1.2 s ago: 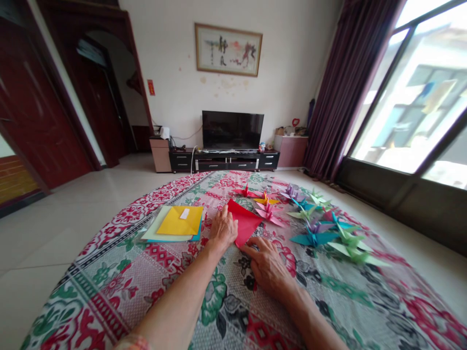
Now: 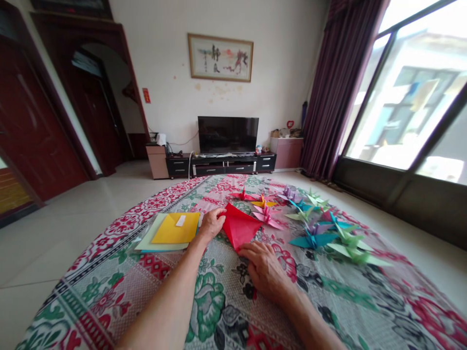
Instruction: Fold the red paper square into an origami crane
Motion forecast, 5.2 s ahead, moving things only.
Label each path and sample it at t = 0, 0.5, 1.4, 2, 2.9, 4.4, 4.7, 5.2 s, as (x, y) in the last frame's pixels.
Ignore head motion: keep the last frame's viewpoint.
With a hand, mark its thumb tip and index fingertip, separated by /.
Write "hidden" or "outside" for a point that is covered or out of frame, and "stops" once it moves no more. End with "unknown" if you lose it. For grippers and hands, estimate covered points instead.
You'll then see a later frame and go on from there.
left hand: (222, 217)/(226, 210) (224, 216)/(227, 210) (225, 217)/(227, 209) (232, 233)/(239, 216) (229, 228)/(232, 229) (235, 239)/(234, 233) stops
right hand: (252, 263)/(235, 255) (247, 260)/(234, 251) (239, 244)/(239, 252) (238, 244)/(240, 252) (242, 244)/(242, 252) (253, 258)/(237, 256) stops

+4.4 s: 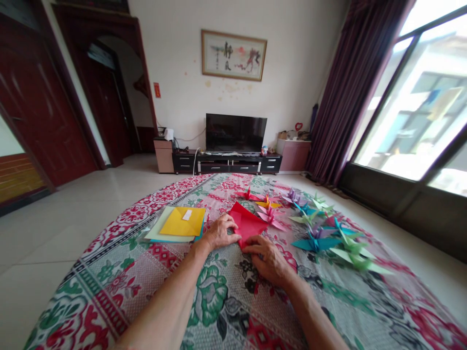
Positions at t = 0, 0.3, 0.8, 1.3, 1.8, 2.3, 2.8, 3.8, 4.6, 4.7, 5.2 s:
right hand: (256, 255)/(240, 252) (255, 255)/(241, 253) (253, 255)/(241, 254) (253, 257)/(237, 247) (252, 258)/(237, 249) (252, 258)/(237, 250) (253, 259)/(237, 251) (253, 257)/(240, 254) (249, 252)/(235, 243) (248, 250)/(235, 245) (241, 236)/(236, 226)

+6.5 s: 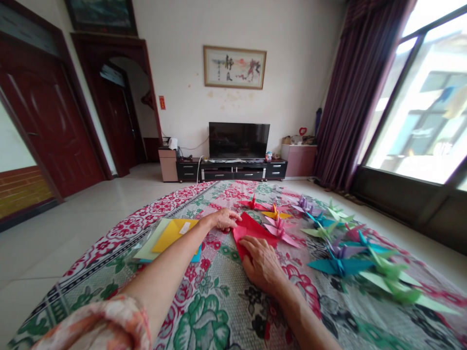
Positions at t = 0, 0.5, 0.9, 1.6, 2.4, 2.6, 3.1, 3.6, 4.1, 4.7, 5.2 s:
left hand: (235, 227)/(241, 221) (232, 228)/(240, 222) (233, 224)/(235, 227) (241, 236)/(245, 235) (244, 248)/(244, 232) (244, 248)/(244, 232) (245, 249)/(244, 232) (245, 249)/(245, 231) (245, 249)/(245, 231) (244, 244)/(245, 232) (241, 239)/(242, 231)
right hand: (246, 256)/(238, 244) (246, 255)/(238, 243) (246, 255)/(238, 243) (249, 257)/(250, 241) (245, 258)/(251, 238) (246, 259)/(249, 240) (246, 259)/(250, 239) (247, 259)/(249, 241) (247, 262)/(242, 259) (248, 264)/(237, 266) (249, 264)/(238, 264)

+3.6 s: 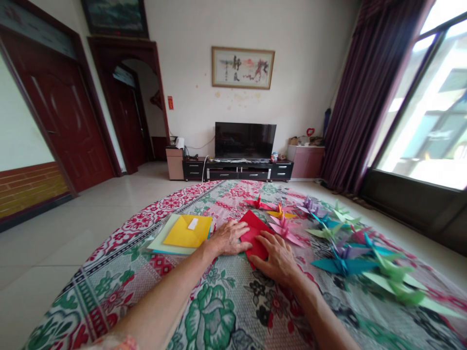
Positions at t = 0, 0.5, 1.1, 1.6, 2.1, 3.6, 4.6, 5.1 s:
red paper square: (255, 234) (254, 232) (256, 232) (257, 232) (256, 232) (254, 236) (245, 238) (245, 247)
left hand: (250, 246)/(250, 229) (250, 245)/(250, 229) (249, 241)/(250, 230) (247, 236)/(247, 229) (245, 221)/(241, 212) (241, 237)/(240, 226) (229, 245)/(236, 233) (227, 243)/(237, 236)
right hand: (252, 255)/(254, 238) (252, 257)/(247, 254) (252, 260)/(242, 260) (254, 259)/(244, 259) (254, 260)/(243, 259) (270, 250)/(260, 247) (274, 264)/(255, 241) (262, 269)/(255, 268)

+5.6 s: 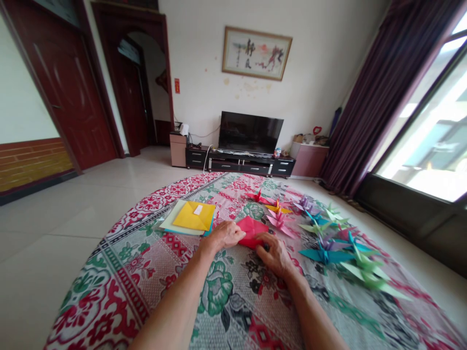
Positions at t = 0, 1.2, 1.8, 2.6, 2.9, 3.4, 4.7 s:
left hand: (243, 234)/(240, 242) (243, 233)/(247, 233) (240, 233)/(246, 233) (240, 236)/(243, 224) (242, 240)/(244, 230) (243, 237)/(243, 231) (246, 234)/(251, 236)
right hand: (260, 247)/(253, 244) (258, 235)/(258, 229) (259, 234)/(258, 232) (260, 234)/(261, 230) (261, 234)/(260, 231) (255, 236)/(255, 238) (255, 236)/(253, 236)

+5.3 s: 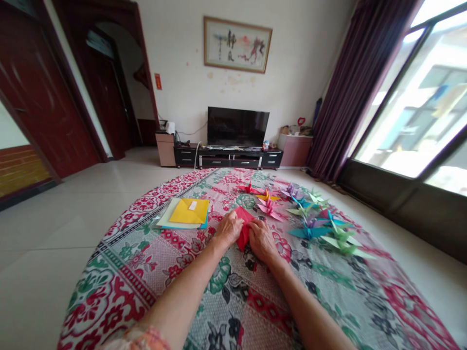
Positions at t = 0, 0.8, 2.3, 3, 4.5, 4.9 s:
right hand: (251, 228)/(245, 225) (245, 244)/(242, 253) (256, 231)/(245, 228) (242, 236)/(240, 240) (251, 228)/(251, 223) (248, 234)/(247, 229)

